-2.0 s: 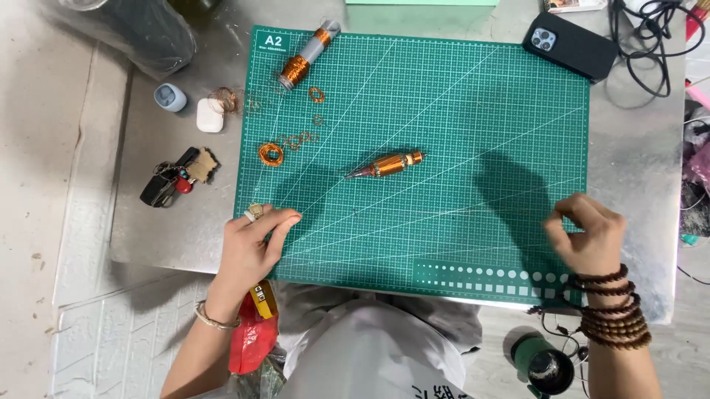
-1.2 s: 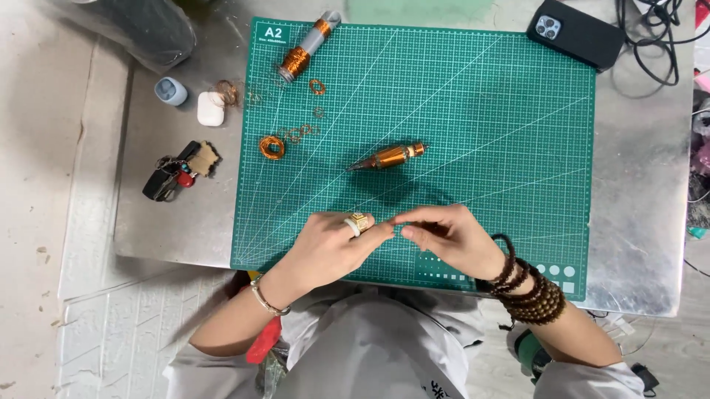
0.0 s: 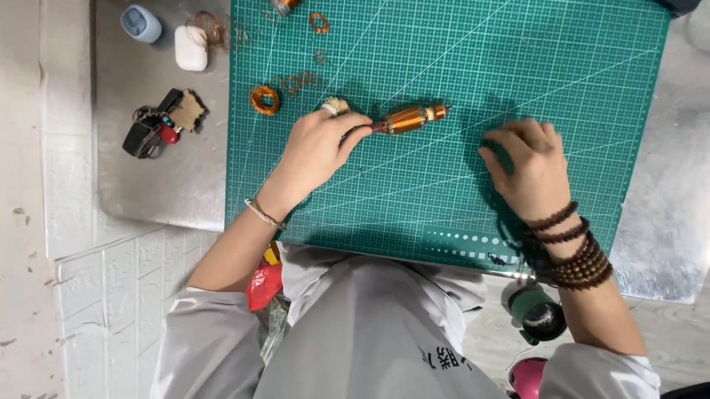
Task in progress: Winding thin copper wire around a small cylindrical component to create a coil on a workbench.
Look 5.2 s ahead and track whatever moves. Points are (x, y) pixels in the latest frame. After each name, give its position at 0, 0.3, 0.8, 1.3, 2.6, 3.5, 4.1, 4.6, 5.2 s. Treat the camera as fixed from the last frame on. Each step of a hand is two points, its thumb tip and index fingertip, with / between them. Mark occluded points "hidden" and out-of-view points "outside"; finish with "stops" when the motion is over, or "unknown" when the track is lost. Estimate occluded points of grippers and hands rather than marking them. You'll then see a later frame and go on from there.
copper-wound motor armature: (406, 119) (403, 118) (404, 126) (401, 135) (414, 150) (500, 90) (512, 93) (470, 108) (410, 74)
left hand: (369, 131)/(369, 127) (365, 137)/(362, 138) (351, 176)/(349, 182) (370, 177)/(355, 168) (403, 127)/(397, 138) (407, 183)/(411, 194) (414, 246)/(412, 253) (461, 116)/(478, 87) (415, 87)/(415, 64)
right hand: (485, 148)/(491, 137) (420, 139)/(426, 99) (409, 135)/(406, 111) (398, 145)/(398, 121) (408, 162)/(410, 137) (481, 100)/(485, 78) (488, 116)/(507, 53) (480, 116)/(480, 65) (468, 127)/(431, 114)

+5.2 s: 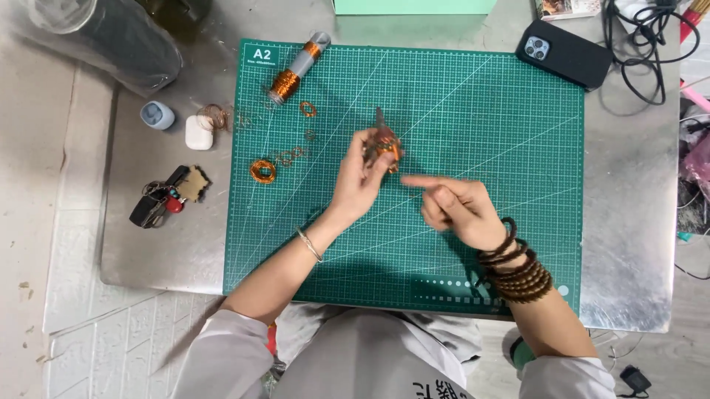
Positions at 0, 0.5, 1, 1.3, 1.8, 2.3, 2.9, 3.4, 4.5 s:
copper-wound motor armature: (385, 147) (388, 157) (395, 165) (395, 163) (384, 155) (382, 154) (392, 163) (377, 150) (387, 163)
thin copper wire strand: hidden (413, 166) (420, 170) (408, 186) hidden hidden hidden hidden hidden
left hand: (390, 156)/(389, 139) (394, 165)/(389, 144) (399, 172)/(397, 145) (400, 171)/(394, 141) (392, 163)/(388, 135) (393, 163)/(390, 138) (401, 175)/(399, 144) (385, 152)/(372, 125) (395, 171)/(390, 141)
right hand: (436, 187)/(405, 178) (426, 173)/(418, 187) (432, 168)/(436, 204) (406, 192)/(420, 225) (407, 193)/(423, 212) (393, 187)/(404, 207) (435, 137)/(447, 160) (440, 166)/(442, 200) (398, 165)/(408, 186)

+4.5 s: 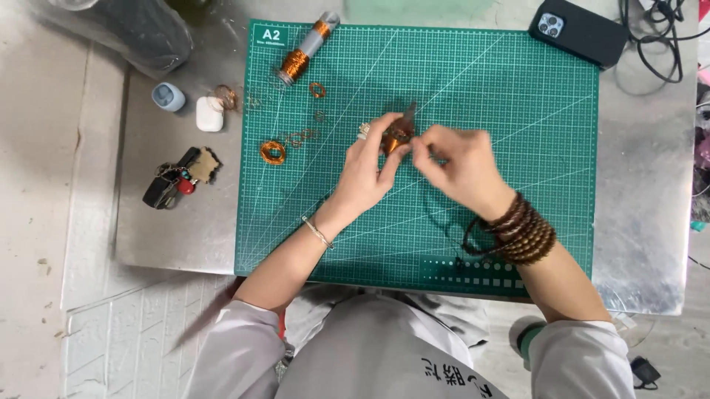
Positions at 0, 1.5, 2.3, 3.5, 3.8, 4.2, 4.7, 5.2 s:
thin copper wire strand: hidden hidden hidden (425, 162) (425, 165) (424, 169) (424, 173) (451, 155)
left hand: (404, 148)/(400, 117) (410, 158)/(408, 134) (420, 155)/(426, 147) (354, 116)/(357, 116) (363, 121)/(366, 122) (432, 182)/(439, 160) (410, 159)/(406, 159) (366, 129)/(364, 130)
right hand: (408, 139)/(418, 161) (468, 140)/(455, 133) (439, 165)/(423, 149) (444, 167)/(436, 189) (438, 174)/(430, 187) (431, 184)/(440, 199) (442, 166)/(431, 170) (484, 142)/(476, 145)

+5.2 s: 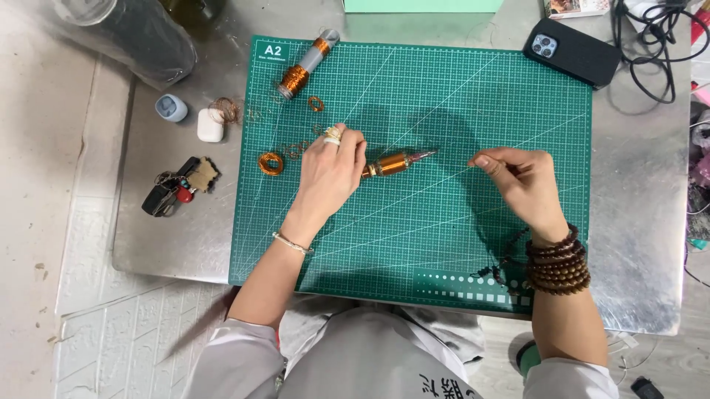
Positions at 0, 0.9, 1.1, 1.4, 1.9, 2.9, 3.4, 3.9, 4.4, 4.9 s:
thin copper wire strand: (446, 172) (417, 185) (417, 183) (417, 181) (418, 187) (459, 152) (463, 148) (439, 167) (416, 185) (442, 169)
left hand: (362, 144)/(361, 146) (412, 192)/(416, 185) (407, 181)/(412, 183) (405, 176)/(409, 181) (404, 181)/(411, 182) (378, 166)/(387, 161) (385, 169)/(394, 162) (407, 185)/(414, 183) (399, 181)/(403, 178) (362, 144)/(362, 144)
right hand: (478, 159)/(470, 162) (424, 182)/(416, 182) (427, 191)/(422, 182) (427, 182)/(421, 183) (428, 191)/(427, 189) (504, 149)/(502, 153) (537, 136)/(525, 140) (417, 187)/(410, 173) (432, 187)/(422, 191) (479, 157)/(468, 164)

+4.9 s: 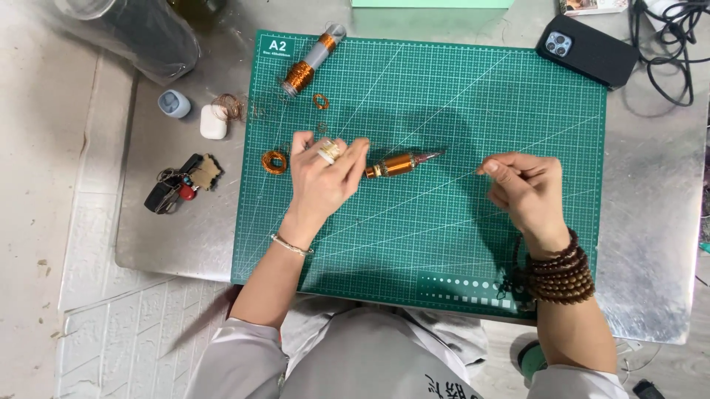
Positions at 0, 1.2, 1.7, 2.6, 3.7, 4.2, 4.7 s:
thin copper wire strand: (449, 174) (425, 193) (441, 168) hidden (416, 186) (434, 167) (466, 143)
left hand: (367, 147)/(367, 147) (418, 190)/(418, 186) (377, 154)/(375, 156) (388, 164)/(388, 161) (404, 186)/(409, 185) (381, 164)/(387, 167) (349, 144)/(355, 147)
right hand: (487, 161)/(476, 168) (434, 191)/(429, 190) (475, 166)/(470, 169) (460, 168)/(454, 154) (424, 188)/(419, 184) (461, 167)/(458, 169) (523, 137)/(516, 143)

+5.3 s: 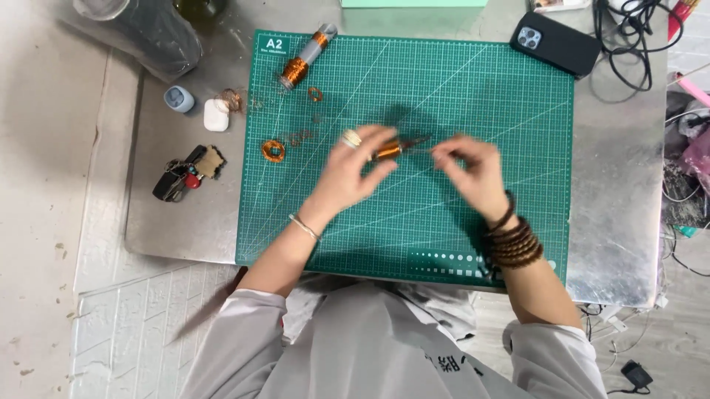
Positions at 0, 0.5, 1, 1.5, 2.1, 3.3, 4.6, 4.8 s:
thin copper wire strand: (417, 152) (419, 155) (430, 154) (434, 138) (445, 131) (421, 166) (443, 135) (435, 142)
left hand: (395, 162)/(397, 134) (400, 163)/(405, 163) (388, 155)/(396, 154) (376, 142)/(384, 145) (373, 137)/(380, 139) (413, 177)/(410, 173) (388, 158)/(385, 140) (386, 161)/(382, 142)
right hand: (436, 154)/(433, 153) (436, 152)/(431, 153) (463, 138)/(458, 144) (488, 127)/(483, 133) (489, 127)/(485, 135) (431, 153)/(424, 143) (461, 137)/(457, 135) (452, 145)/(448, 141)

